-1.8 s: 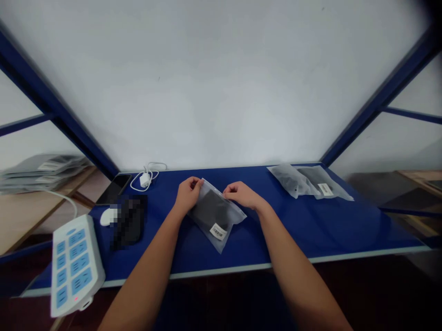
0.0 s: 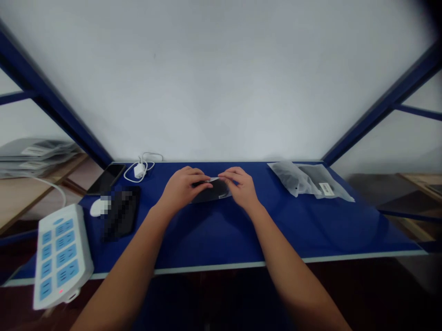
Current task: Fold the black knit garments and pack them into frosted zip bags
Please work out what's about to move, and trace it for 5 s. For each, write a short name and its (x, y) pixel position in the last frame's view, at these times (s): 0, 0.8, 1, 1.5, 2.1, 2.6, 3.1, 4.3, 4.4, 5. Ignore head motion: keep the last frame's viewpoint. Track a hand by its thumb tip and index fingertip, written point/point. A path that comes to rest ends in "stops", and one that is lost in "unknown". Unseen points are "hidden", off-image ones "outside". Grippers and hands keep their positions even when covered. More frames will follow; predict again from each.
frosted zip bag with barcode label: (214, 189) (267, 179) (268, 180) (268, 184) (265, 177) (208, 196) (209, 191) (217, 193) (217, 194) (221, 198)
left hand: (211, 184)/(212, 179) (204, 224)/(204, 211) (204, 226)/(203, 212) (205, 224)/(203, 211) (209, 201)/(206, 188) (221, 226)/(221, 201) (208, 205)/(215, 206) (212, 202)/(215, 200) (212, 201)/(215, 199) (208, 203)/(213, 199)
right hand: (223, 177)/(217, 177) (249, 188)/(248, 177) (255, 187)/(255, 177) (236, 202)/(230, 197) (254, 189)/(253, 181) (246, 194)/(240, 192) (231, 203)/(225, 201) (233, 203)/(228, 202) stops

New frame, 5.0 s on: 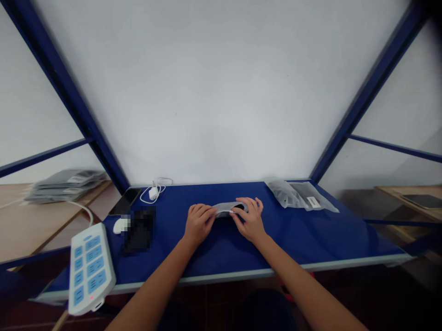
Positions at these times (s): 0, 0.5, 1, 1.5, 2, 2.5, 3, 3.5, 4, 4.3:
frosted zip bag with barcode label: (225, 209) (228, 206) (235, 202) (235, 203) (233, 202) (230, 203) (231, 203) (233, 200) stops
left hand: (214, 214)/(218, 210) (227, 216)/(232, 213) (231, 207)/(232, 208) (229, 206)/(231, 205) (219, 203)/(220, 202) (215, 208)/(218, 204) (220, 211)/(224, 209) (222, 208)/(224, 206) (231, 211)/(224, 203) (228, 210)/(222, 204)
right hand: (234, 213)/(232, 211) (237, 214)/(231, 211) (238, 209)/(234, 210) (241, 205)/(239, 208) (244, 203)/(242, 206) (242, 205)/(237, 201) (233, 211)/(231, 213) (235, 208)/(232, 208) (231, 210)/(231, 211) (235, 208)/(231, 208)

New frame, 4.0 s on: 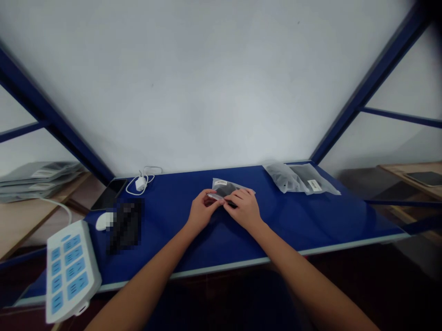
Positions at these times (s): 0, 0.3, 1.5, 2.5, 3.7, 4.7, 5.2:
frosted zip bag with barcode label: (228, 188) (229, 189) (222, 190) (225, 190) (209, 194) (215, 200) (207, 220)
left hand: (224, 201)/(217, 192) (221, 201)/(214, 193) (213, 194)/(204, 188) (202, 186)/(200, 185) (188, 187)/(190, 187) (225, 192)/(229, 192) (224, 205)/(223, 208)
right hand: (225, 200)/(225, 201) (229, 197)/(225, 198) (233, 196)/(232, 194) (250, 183)/(251, 182) (233, 184)/(231, 186) (234, 190)/(226, 181) (224, 202)/(234, 192)

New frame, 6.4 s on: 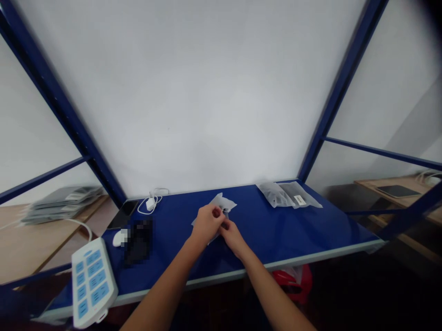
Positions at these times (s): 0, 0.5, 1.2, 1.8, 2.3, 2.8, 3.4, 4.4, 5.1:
frosted zip bag with barcode label: (216, 213) (213, 222) (202, 214) (188, 212) (177, 209) stops
black knit balaclava: hidden (202, 211) (197, 206) (230, 215) (233, 214) (237, 219) (219, 231) (224, 212) (221, 226)
left hand: (222, 214)/(222, 216) (204, 207)/(206, 205) (192, 204)/(192, 203) (190, 202)/(184, 193) (203, 202)/(198, 194) (227, 215)/(226, 213) (192, 231)/(200, 217) (214, 196)/(211, 190) (204, 212)/(200, 203)
right hand: (214, 225)/(212, 219) (225, 213)/(217, 220) (221, 209)/(220, 208) (242, 212)/(249, 199) (224, 219)/(227, 206) (249, 214)/(242, 203) (234, 225)/(229, 219) (233, 193)/(231, 191) (264, 200)/(269, 189)

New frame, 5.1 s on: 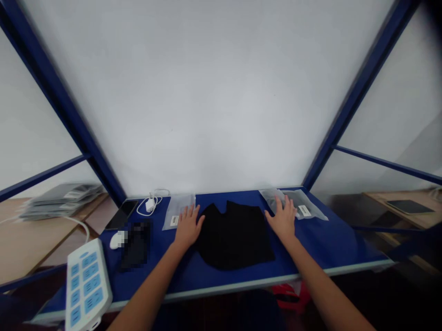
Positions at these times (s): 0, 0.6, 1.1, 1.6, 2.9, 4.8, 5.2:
frosted zip bag: (276, 200) (231, 229) (214, 241) (215, 246) (221, 249) (173, 211) (171, 213)
black knit balaclava: hidden hidden hidden hidden (221, 237) (242, 228) (228, 232)
left hand: (204, 219)/(201, 209) (187, 225)/(197, 219) (201, 240)/(202, 231) (206, 239)/(205, 228) (206, 259)/(195, 230) (188, 210)/(186, 204) (193, 211)/(192, 203)
right hand: (267, 211)/(273, 199) (253, 250)/(245, 246) (239, 238)/(237, 229) (243, 234)/(245, 225) (241, 240)/(229, 239) (244, 224)/(248, 217) (229, 230)/(230, 221)

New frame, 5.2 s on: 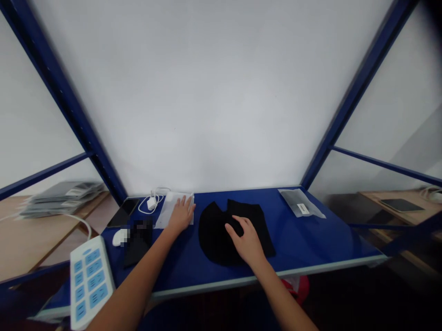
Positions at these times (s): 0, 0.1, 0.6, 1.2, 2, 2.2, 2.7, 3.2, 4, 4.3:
frosted zip bag with black garment: (301, 203) (301, 203) (301, 203) (301, 203) (301, 203) (301, 203) (301, 203) (301, 203) (303, 202) (276, 196)
black knit balaclava: (231, 227) (228, 226) (232, 232) (248, 217) (253, 221) (254, 222) (243, 172) (237, 231) (242, 231) (242, 231)
left hand: (195, 207)/(194, 200) (204, 212)/(204, 204) (213, 227)/(214, 221) (213, 223)/(211, 218) (225, 227)/(225, 224) (225, 226)/(225, 223) (215, 154)/(212, 154) (216, 247)/(212, 251) (232, 226)/(224, 209) (226, 215)/(221, 206)
right hand: (232, 225)/(233, 216) (235, 224)/(232, 217) (244, 232)/(245, 218) (275, 213)/(275, 207) (268, 208)/(264, 203) (269, 210)/(268, 207) (273, 157)/(269, 156) (273, 240)/(270, 240) (294, 208)/(303, 201) (286, 207)/(283, 198)

